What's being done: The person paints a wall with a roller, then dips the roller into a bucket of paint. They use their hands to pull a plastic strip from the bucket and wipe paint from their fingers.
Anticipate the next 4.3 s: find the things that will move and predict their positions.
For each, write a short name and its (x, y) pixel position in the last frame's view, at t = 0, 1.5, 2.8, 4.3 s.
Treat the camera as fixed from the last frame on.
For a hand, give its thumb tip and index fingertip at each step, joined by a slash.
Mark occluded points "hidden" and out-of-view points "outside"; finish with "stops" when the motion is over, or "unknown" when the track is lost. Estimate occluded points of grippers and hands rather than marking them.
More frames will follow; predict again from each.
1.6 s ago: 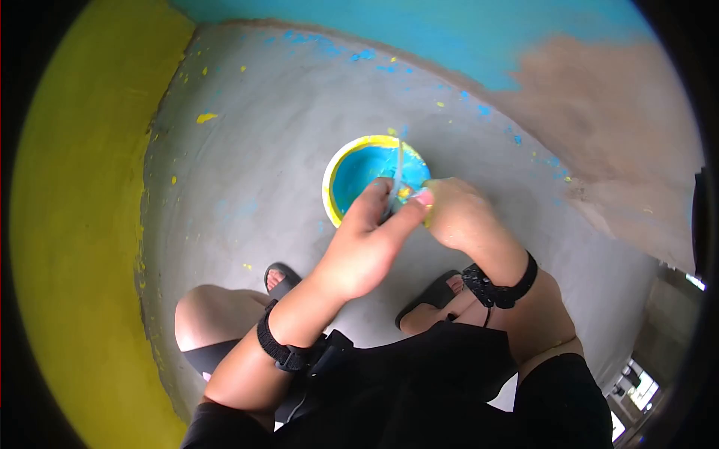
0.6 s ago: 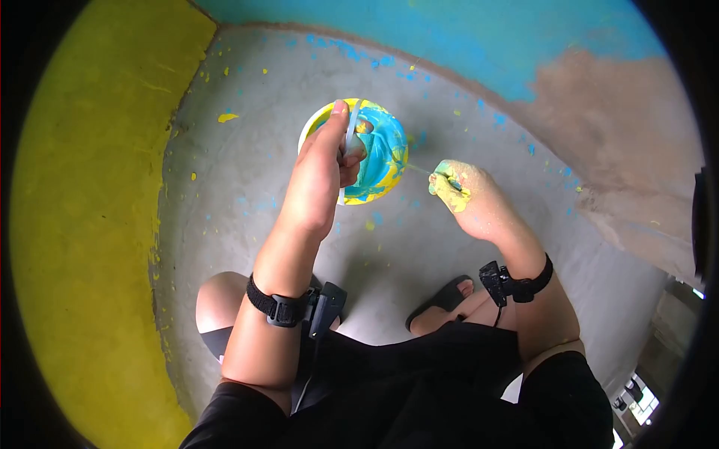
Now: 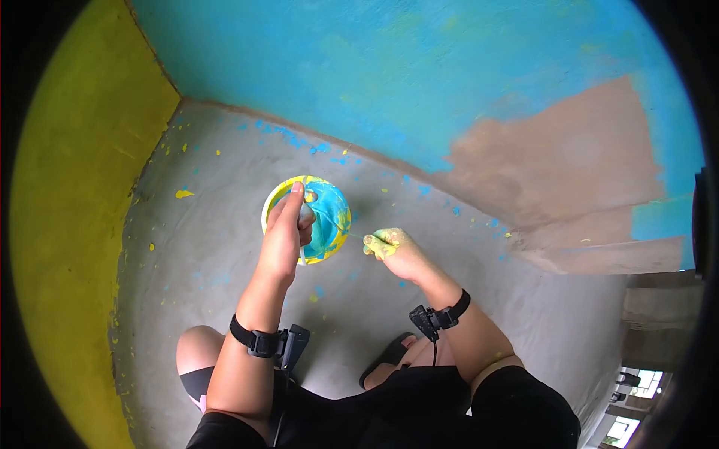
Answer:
small paint bucket with yellow-stained rim: (310, 220) (300, 215) (291, 209) (279, 215)
small paint roller with yellow handle: (342, 232) (473, 95) (495, 95) (479, 38)
left hand: (296, 185)/(308, 209) (273, 173)/(287, 194) (274, 160)/(282, 185) (259, 168)/(273, 191)
right hand: (368, 241)/(369, 251) (479, 130)/(476, 150) (480, 122)/(467, 137) (460, 61)/(441, 83)

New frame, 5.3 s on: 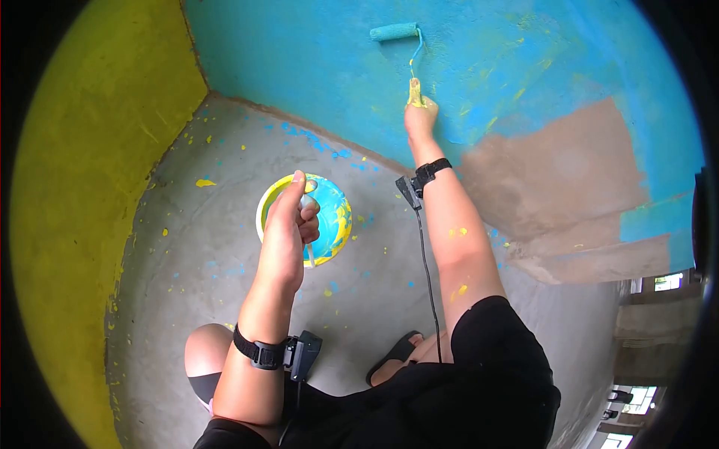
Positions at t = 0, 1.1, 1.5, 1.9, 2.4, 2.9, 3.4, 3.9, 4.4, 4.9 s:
small paint bucket with yellow-stained rim: (310, 220) (331, 216) (329, 219) (335, 217) (342, 218) (346, 216) (346, 218) (345, 217) (348, 217) (332, 224)
small paint roller with yellow handle: (416, 54) (414, 141) (465, 180) (424, 158) (464, 190) (427, 175) (433, 178) (458, 187) (408, 146) (455, 150)
left hand: (297, 175)/(313, 195) (307, 174)/(314, 197) (304, 176)/(318, 198) (309, 175)/(323, 195) (311, 177)/(323, 196) (320, 173)/(330, 194) (314, 180)/(323, 200) (318, 177)/(330, 197) (309, 178)/(322, 200) (309, 183)/(323, 204)
right hand: (414, 85)/(410, 110) (432, 163)/(438, 172) (472, 205)/(475, 214) (438, 178)/(444, 187) (473, 216)/(476, 219) (441, 199)/(443, 199) (440, 206)/(439, 207) (466, 212)/(468, 212) (415, 166)/(416, 181) (472, 181)/(474, 183)

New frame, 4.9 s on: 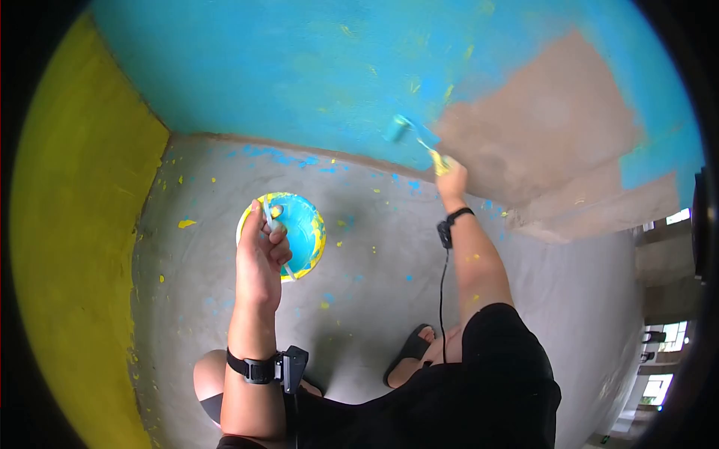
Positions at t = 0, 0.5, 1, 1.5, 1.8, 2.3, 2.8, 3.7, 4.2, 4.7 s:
small paint bucket with yellow-stained rim: (285, 236) (269, 249) (265, 250) (270, 251) (269, 251) (267, 256) (267, 262) (276, 257) stops
small paint roller with yellow handle: (416, 135) (382, 127) (334, 100) (448, 152) (395, 104) (421, 102) (410, 75) (453, 101) (498, 26) (454, 118)
left hand: (254, 203)/(274, 219) (242, 208)/(264, 225) (238, 211)/(266, 225) (239, 215)/(263, 231) (238, 214)/(261, 231) (241, 216)/(262, 232) (238, 215)/(260, 233) (242, 212)/(269, 219) (238, 217)/(263, 227) (237, 211)/(266, 218)
right hand: (440, 161)/(442, 163) (400, 150)/(407, 160) (359, 115)/(366, 119) (451, 175)/(453, 190) (403, 133)/(407, 150) (431, 132)/(435, 145) (411, 103)/(409, 125) (441, 132)/(427, 150) (484, 60)/(462, 88) (430, 150)/(421, 158)

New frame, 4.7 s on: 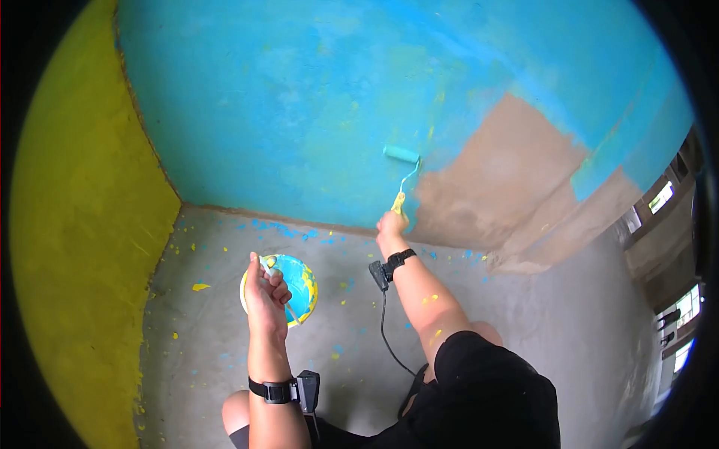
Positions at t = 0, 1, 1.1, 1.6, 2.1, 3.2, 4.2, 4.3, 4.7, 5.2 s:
small paint bucket with yellow-stained rim: (282, 291) (296, 276) (295, 275) (290, 287) (289, 286) (310, 277) (312, 270) (309, 271) (288, 265) (286, 262)
small paint roller with yellow handle: (411, 172) (410, 190) (406, 194) (423, 97) (422, 173) (328, 286) (321, 269) (320, 270) (319, 263) (413, 150)
left hand: (251, 255)/(273, 262) (256, 244)/(277, 259) (255, 241)/(275, 256) (258, 254)/(276, 268) (272, 250)/(279, 272) (297, 249)/(316, 265) (279, 242)/(304, 250) (276, 241)/(302, 251) (257, 241)/(285, 245) (248, 239)/(277, 244)
right hand: (397, 203)/(390, 210) (401, 214)/(396, 225) (399, 217)/(393, 229) (423, 131)/(420, 154) (430, 200)/(435, 219) (340, 284)/(355, 288) (335, 271)/(359, 285) (336, 273)/(362, 287) (338, 266)/(364, 280) (430, 183)/(440, 209)

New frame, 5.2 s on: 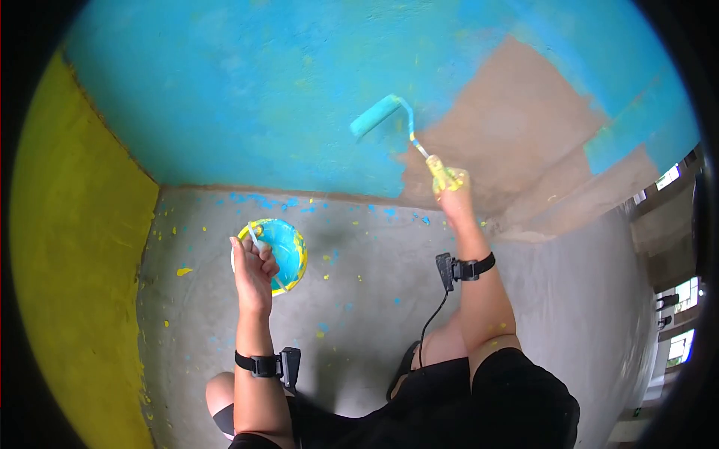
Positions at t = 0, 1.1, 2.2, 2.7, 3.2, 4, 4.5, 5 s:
small paint roller with yellow handle: (410, 126) (450, 125) (485, 78) (424, 161) (458, 79) (430, 153) (424, 105) (424, 88)
left hand: (230, 236)/(262, 235) (227, 229)/(259, 233) (228, 231)/(257, 238) (231, 218)/(264, 224) (232, 232)/(261, 237) (236, 220)/(264, 229) (235, 224)/(265, 231) (241, 220)/(269, 226)
right hand: (428, 163)/(438, 191) (439, 156)/(429, 174) (472, 110)/(458, 130) (416, 184)/(410, 206) (442, 110)/(428, 135) (425, 175)/(423, 197) (416, 135)/(408, 155) (414, 116)/(407, 140)

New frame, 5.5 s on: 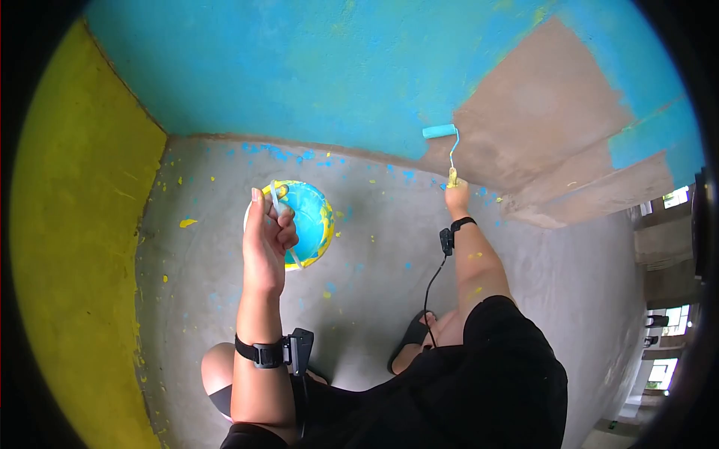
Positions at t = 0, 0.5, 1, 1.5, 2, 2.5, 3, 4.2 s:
small paint bucket with yellow-stained rim: (292, 224) (295, 225) (291, 225) (275, 224) (277, 226) (277, 231) (281, 234) (309, 225)
small paint roller with yellow handle: (454, 147) (435, 119) (451, 64) (445, 75) (438, 94) (523, 34) (462, 36) (414, 126)
left hand: (255, 189)/(288, 194) (258, 191)/(292, 196) (259, 191)/(290, 194) (255, 189)/(274, 213) (249, 194)/(280, 205) (247, 193)/(280, 206) (244, 189)/(279, 202) (268, 185)/(296, 199)
right hand: (449, 168)/(449, 185) (425, 152)/(425, 162) (438, 94)/(425, 116) (433, 105)/(420, 126) (423, 114)/(409, 136) (503, 52)/(483, 79) (448, 79)/(440, 90) (435, 156)/(454, 179)

